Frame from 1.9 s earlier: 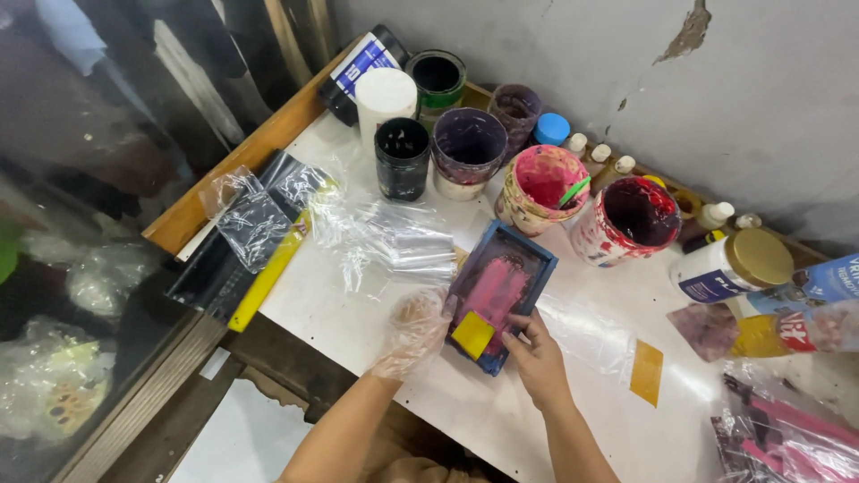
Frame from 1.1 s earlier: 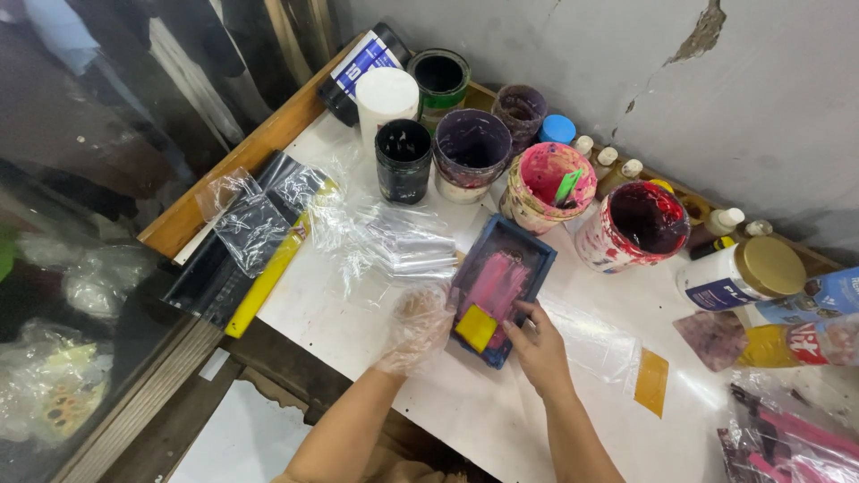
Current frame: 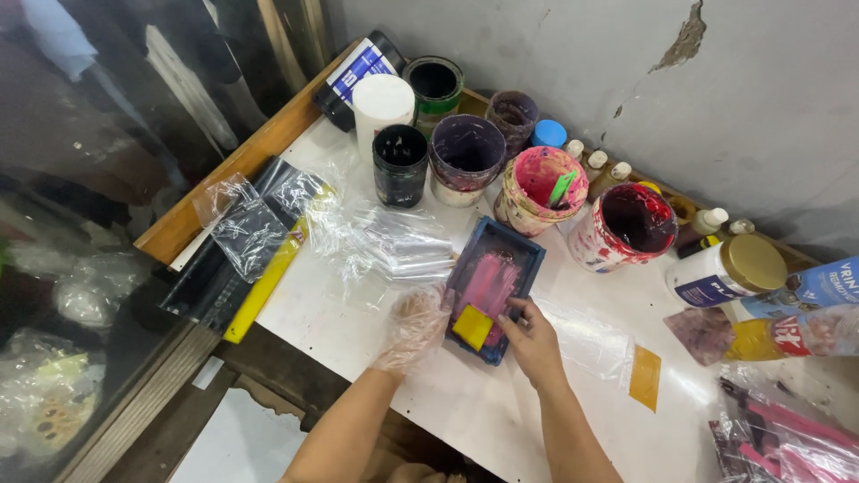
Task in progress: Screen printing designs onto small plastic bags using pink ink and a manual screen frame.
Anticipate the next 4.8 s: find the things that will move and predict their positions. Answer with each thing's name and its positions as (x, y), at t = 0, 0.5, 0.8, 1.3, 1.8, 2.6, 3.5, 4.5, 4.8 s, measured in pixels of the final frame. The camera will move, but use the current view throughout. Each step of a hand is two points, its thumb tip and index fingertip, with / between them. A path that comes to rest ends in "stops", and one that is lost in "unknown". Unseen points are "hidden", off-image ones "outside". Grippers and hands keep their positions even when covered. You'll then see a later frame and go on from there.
small yellow squeegee: (471, 326) (471, 326) (471, 326) (471, 326) (469, 328) (483, 299) (475, 312) (480, 291) (479, 286)
left hand: (467, 304)/(446, 302) (458, 290)/(445, 297) (456, 289)/(445, 295) (462, 295)/(447, 292) (464, 318)/(440, 274) (478, 347)/(446, 284) (511, 350)/(444, 291) stops
right hand: (497, 316)/(504, 299) (492, 315)/(499, 299) (490, 317)/(497, 301) (491, 322)/(495, 317) (460, 349)/(472, 323) (492, 294)/(490, 288) (484, 312)/(485, 307) (485, 285)/(486, 276) (486, 285)/(485, 275)

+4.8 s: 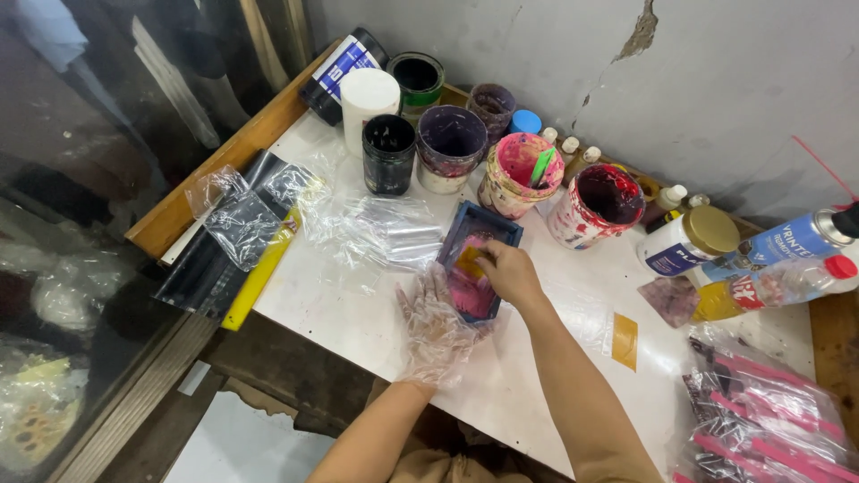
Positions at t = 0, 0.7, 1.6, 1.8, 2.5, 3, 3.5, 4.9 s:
small yellow squeegee: (471, 262) (467, 264) (469, 276) (472, 269) (481, 242) (493, 221) (484, 235) (477, 233)
left hand: (502, 322)/(440, 264) (502, 314)/(440, 265) (497, 309)/(438, 264) (496, 318)/(437, 265) (498, 320)/(436, 265) (498, 319)/(434, 263) (498, 316)/(434, 264) (493, 306)/(437, 264)
right hand: (477, 260)/(476, 252) (477, 268)/(472, 259) (476, 276)/(475, 266) (478, 270)/(478, 258) (486, 242)/(488, 229) (501, 224)/(501, 213) (491, 238)/(495, 233) (483, 238)/(479, 238)

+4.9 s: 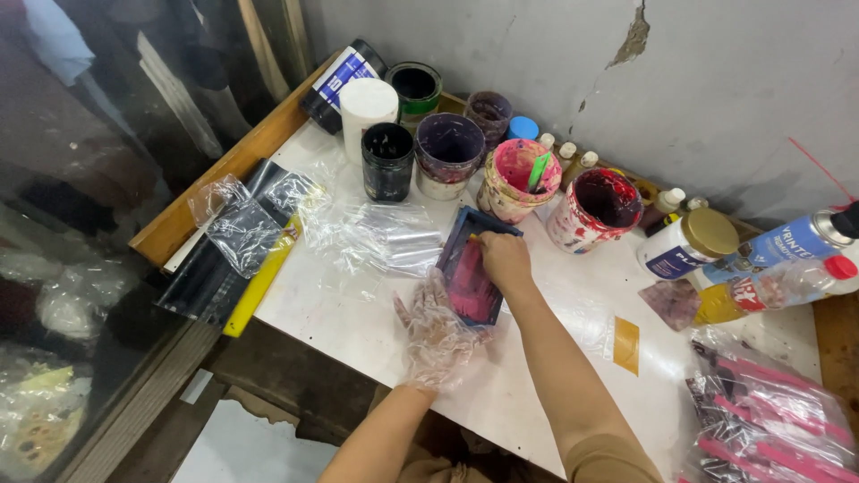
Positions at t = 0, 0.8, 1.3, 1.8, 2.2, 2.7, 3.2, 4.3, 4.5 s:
small yellow squeegee: (476, 240) (484, 256) (475, 274) (475, 276) (482, 241) (467, 275) (484, 245) (479, 282) (470, 294)
left hand: (493, 313)/(437, 271) (471, 296)/(441, 271) (488, 315)/(438, 270) (496, 316)/(440, 272) (483, 305)/(438, 269) (496, 321)/(440, 271) (498, 321)/(439, 271) (489, 318)/(439, 273) (480, 306)/(440, 271)
right hand: (483, 245)/(479, 245) (488, 262)/(484, 258) (480, 270)/(476, 273) (481, 284)/(477, 281) (489, 246)/(485, 240) (477, 281)/(473, 281) (490, 250)/(485, 247) (480, 289)/(487, 294) (472, 301)/(480, 309)

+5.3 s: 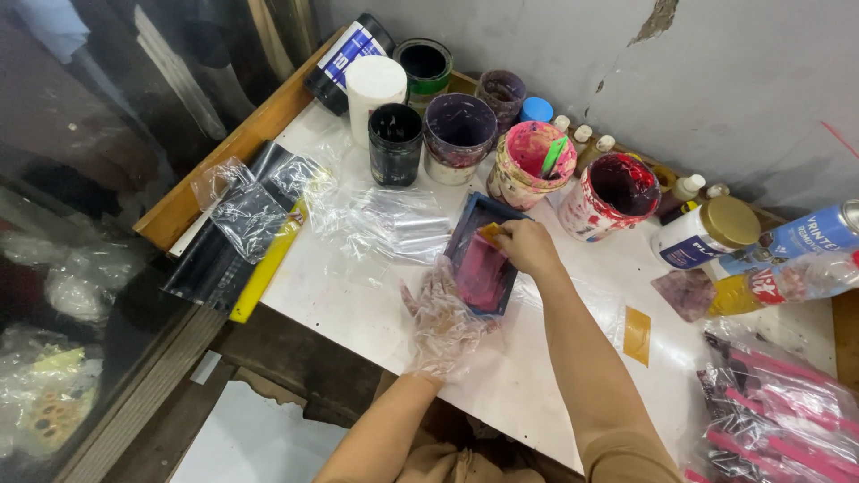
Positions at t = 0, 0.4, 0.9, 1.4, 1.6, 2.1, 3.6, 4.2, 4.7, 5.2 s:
blue screen printing frame: (486, 256) (486, 252) (484, 255) (480, 256) (483, 255) (484, 253) (495, 262) (473, 239) (498, 273) (528, 275)
small yellow squeegee: (490, 235) (479, 243) (489, 231) (481, 233) (480, 235) (464, 284) hidden hidden (511, 299) (511, 299)
left hand: (498, 286)/(437, 255) (492, 291)/(450, 253) (485, 288)/(438, 255) (469, 276)/(444, 251) (495, 290)/(446, 254) (489, 308)/(446, 257) (541, 276)/(497, 209) (502, 235)/(433, 188) (540, 283)/(497, 210) (585, 293)/(538, 223)
right hand: (499, 238)/(498, 232) (486, 258)/(485, 257) (499, 242)/(498, 240) (493, 237)/(490, 237) (493, 241)/(490, 243) (478, 283)/(473, 283) (584, 312)/(612, 299) (586, 311)/(612, 299) (586, 311)/(612, 300) (556, 328)/(559, 312)

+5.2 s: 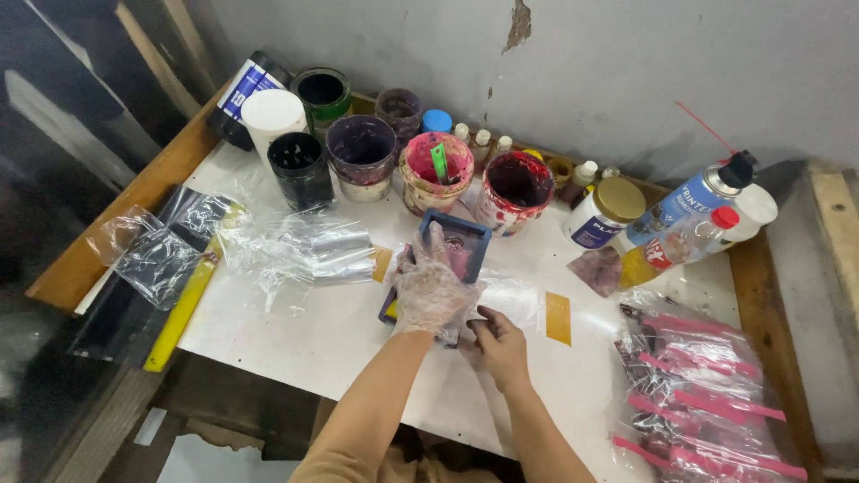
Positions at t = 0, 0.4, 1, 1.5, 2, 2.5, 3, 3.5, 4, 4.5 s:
blue screen printing frame: (438, 275) (433, 275) (472, 278) (425, 269) (434, 271) stops
left hand: (481, 284)/(432, 225) (476, 281)/(419, 225) (371, 255)/(355, 256) (385, 265)/(385, 294) (405, 279)/(394, 280) (411, 279)/(404, 290) (411, 282)/(403, 286) (413, 283)/(405, 290) stops
right hand: (475, 322)/(480, 306) (456, 331)/(459, 318) (494, 332)/(495, 320) (453, 317)/(453, 308) (462, 318)/(462, 308) (465, 320)/(460, 310) (465, 323)/(461, 311) (464, 322)/(463, 309) (463, 322)/(460, 312) (459, 319)/(465, 304)

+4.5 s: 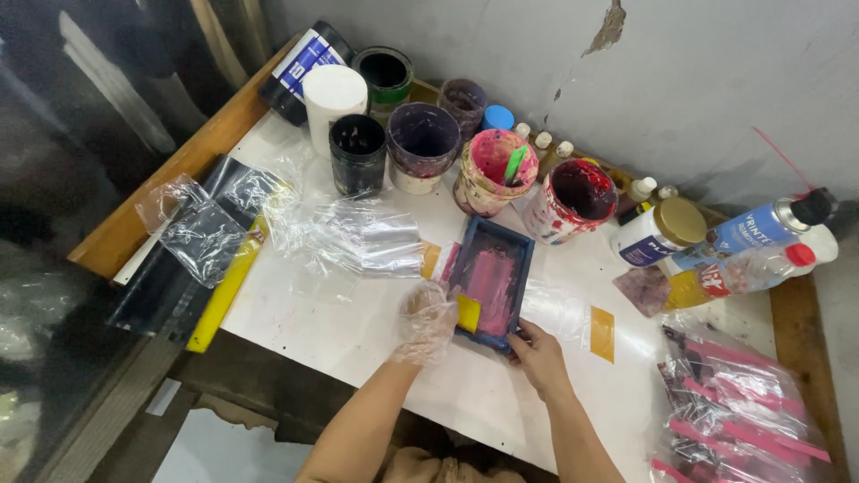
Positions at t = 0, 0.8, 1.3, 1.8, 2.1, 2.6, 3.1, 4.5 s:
small yellow squeegee: (466, 313) (465, 316) (469, 309) (483, 286) (487, 296) (480, 320) (508, 264) (485, 296)
left hand: (459, 289)/(448, 297) (443, 280)/(427, 284) (444, 284)/(431, 276) (504, 345)/(443, 280) (510, 341)/(450, 278) (493, 329)/(448, 280) (504, 366)/(495, 319) (454, 322)/(466, 276)
right hand: (509, 331)/(512, 314) (470, 331)/(479, 303) (471, 317)/(471, 303) (487, 280)/(486, 275) (489, 295)/(491, 292) (483, 319)/(487, 319) (513, 258)/(512, 250) (494, 298)/(496, 301)

